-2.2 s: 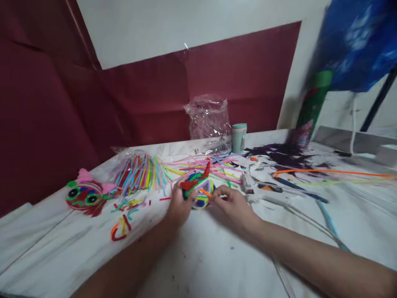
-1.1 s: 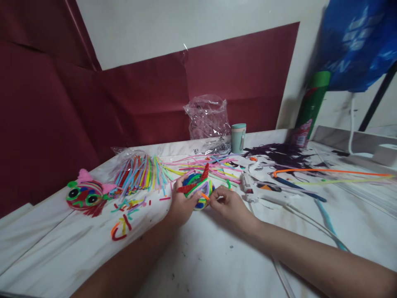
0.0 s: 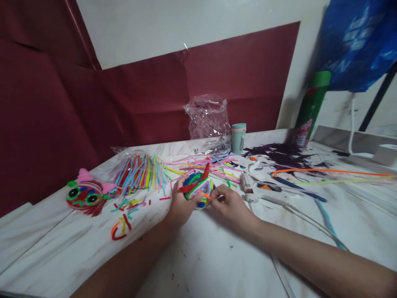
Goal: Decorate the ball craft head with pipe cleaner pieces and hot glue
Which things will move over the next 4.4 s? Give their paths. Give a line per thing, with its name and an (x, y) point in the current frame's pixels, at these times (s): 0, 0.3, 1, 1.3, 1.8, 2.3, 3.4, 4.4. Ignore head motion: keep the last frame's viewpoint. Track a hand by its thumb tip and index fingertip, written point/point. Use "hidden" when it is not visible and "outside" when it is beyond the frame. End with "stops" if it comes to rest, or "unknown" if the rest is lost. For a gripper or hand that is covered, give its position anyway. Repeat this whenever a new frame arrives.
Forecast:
short orange pipe cleaner piece: (207, 196) (207, 192) (212, 199) (212, 201) (221, 210) stops
left hand: (200, 194)/(189, 176) (205, 200)/(192, 175) (204, 199)/(191, 175) (198, 197)/(187, 175) (205, 198)/(190, 175) (209, 203)/(196, 177) stops
right hand: (213, 199)/(211, 203) (213, 196)/(213, 199) (212, 199)/(218, 203) (224, 206)/(225, 208) (229, 174)/(230, 177) (212, 195)/(219, 200) (213, 196)/(218, 201) (213, 196)/(217, 195)

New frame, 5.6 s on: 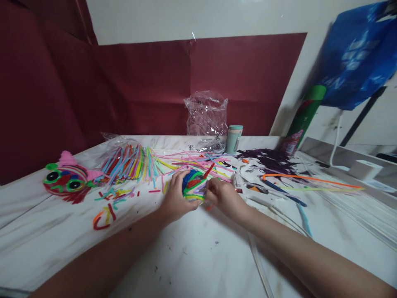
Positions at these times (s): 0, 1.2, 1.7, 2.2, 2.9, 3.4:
left hand: (197, 199)/(190, 171) (191, 201)/(185, 172) (197, 207)/(188, 174) unknown
right hand: (208, 193)/(209, 195) (226, 162)/(232, 172) (199, 194)/(198, 184) (203, 197)/(203, 190) (204, 198)/(201, 189) (202, 197)/(203, 187)

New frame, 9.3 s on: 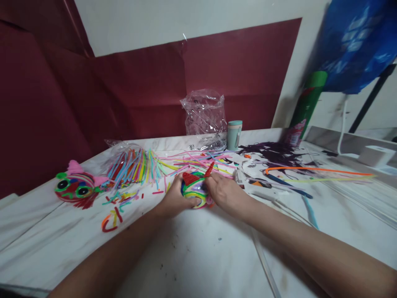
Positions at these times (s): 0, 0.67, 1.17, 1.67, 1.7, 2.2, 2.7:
multicolored ball craft head with red ears: (195, 190) (185, 185) (190, 187) (191, 186) (192, 186) (185, 186) (188, 185)
left hand: (200, 200)/(192, 177) (188, 192)/(180, 175) (190, 202)/(186, 172) (191, 198)/(188, 173) (190, 195)/(188, 172) (184, 182)/(180, 172) (187, 183)/(181, 172)
right hand: (208, 191)/(207, 191) (248, 142)/(244, 140) unknown

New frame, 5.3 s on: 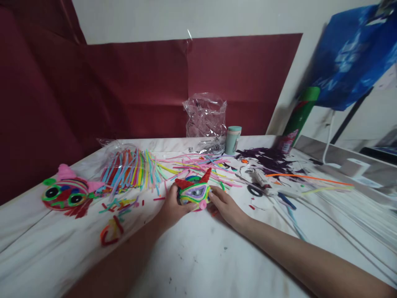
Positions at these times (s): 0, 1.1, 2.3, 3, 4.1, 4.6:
left hand: (196, 205)/(188, 181) (173, 180)/(178, 180) (151, 171)/(153, 185) (175, 194)/(175, 207) unknown
right hand: (208, 192)/(203, 189) (212, 192)/(210, 190) (217, 190)/(217, 194) (259, 152)/(258, 158) (211, 205)/(206, 188) (234, 171)/(232, 171)

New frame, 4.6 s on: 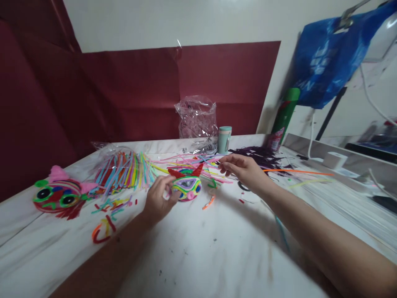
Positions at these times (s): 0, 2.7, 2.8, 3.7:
small orange pipe cleaner coil: hidden hidden (233, 149) (239, 142)
left hand: (178, 192)/(177, 182) (197, 228)/(190, 224) (194, 226)/(191, 223) (176, 192)/(176, 194)

